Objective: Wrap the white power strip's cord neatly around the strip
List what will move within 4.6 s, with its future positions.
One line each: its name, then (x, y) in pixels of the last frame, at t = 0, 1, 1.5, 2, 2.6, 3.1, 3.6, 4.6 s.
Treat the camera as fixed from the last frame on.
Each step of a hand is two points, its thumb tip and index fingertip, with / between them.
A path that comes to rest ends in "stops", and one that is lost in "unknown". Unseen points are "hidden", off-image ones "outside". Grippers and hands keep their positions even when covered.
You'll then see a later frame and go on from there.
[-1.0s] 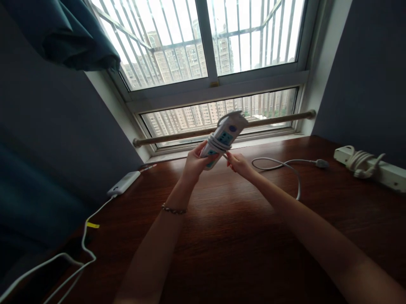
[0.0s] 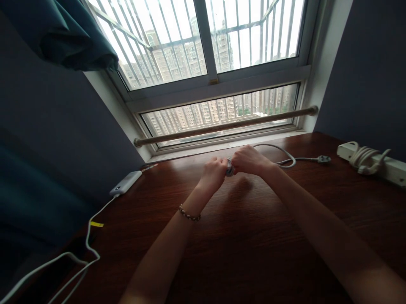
white power strip with blue sockets and cord: (228, 168) (244, 181) (251, 180) (235, 140) (223, 140) (222, 143) (185, 133) (224, 164)
left hand: (226, 170)/(226, 166) (232, 179)/(237, 173) (232, 182)/(238, 159) (227, 159)/(225, 145) (223, 151)/(224, 154) (223, 153)/(223, 152) (190, 139)/(188, 141) (219, 169)/(218, 163)
right hand: (233, 171)/(237, 166) (233, 174)/(240, 162) (232, 153)/(230, 157) (221, 155)/(222, 157) (227, 148)/(227, 155) (225, 149)/(224, 157) (229, 164)/(235, 166) (229, 158)/(235, 160)

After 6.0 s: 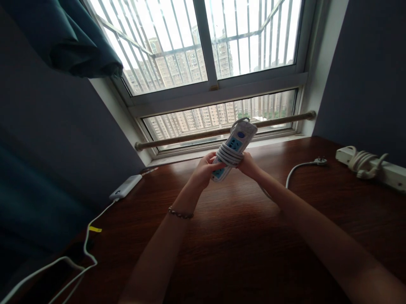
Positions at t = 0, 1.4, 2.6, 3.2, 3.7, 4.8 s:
white power strip with blue sockets and cord: (232, 150) (225, 158) (224, 169) stops
left hand: (228, 164)/(226, 155) (229, 165)/(227, 166) (226, 177)/(226, 178) stops

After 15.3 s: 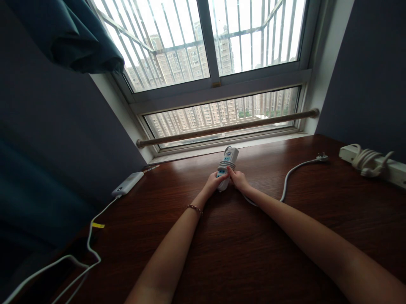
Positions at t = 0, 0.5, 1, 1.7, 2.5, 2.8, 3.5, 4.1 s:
white power strip with blue sockets and cord: (226, 166) (226, 166) (227, 166) (226, 166) (226, 166) (222, 163) (218, 161) (229, 170)
left hand: (228, 175)/(227, 175) (228, 175)/(227, 175) (228, 174)/(227, 175) (228, 174)/(227, 175) (228, 175)/(227, 175) (224, 172)/(223, 171) (222, 173)/(212, 167) (229, 174)/(232, 167)
right hand: (227, 168)/(229, 178) (227, 169)/(229, 178) (227, 169)/(229, 178) (227, 168)/(229, 179) (227, 168)/(229, 178) (225, 169)/(226, 177) (233, 172)/(236, 170) (232, 178)/(234, 170)

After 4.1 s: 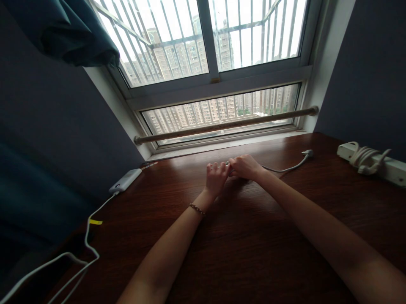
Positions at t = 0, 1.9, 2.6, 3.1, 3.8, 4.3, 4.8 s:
white power strip with blue sockets and cord: (227, 167) (212, 147) (251, 173) (274, 192) (207, 128) (190, 136) (217, 142)
left hand: (227, 171)/(231, 164) (215, 152)/(213, 157) (251, 194)/(238, 179) (254, 206)/(258, 179) (202, 134)/(209, 144) (182, 136)/(194, 146) (222, 154)/(214, 155)
right hand: (230, 175)/(233, 167) (261, 140)/(267, 141) (246, 148)/(254, 147) (260, 152)/(260, 148) (229, 161)/(225, 164) (247, 155)/(231, 148) (232, 156)/(230, 152)

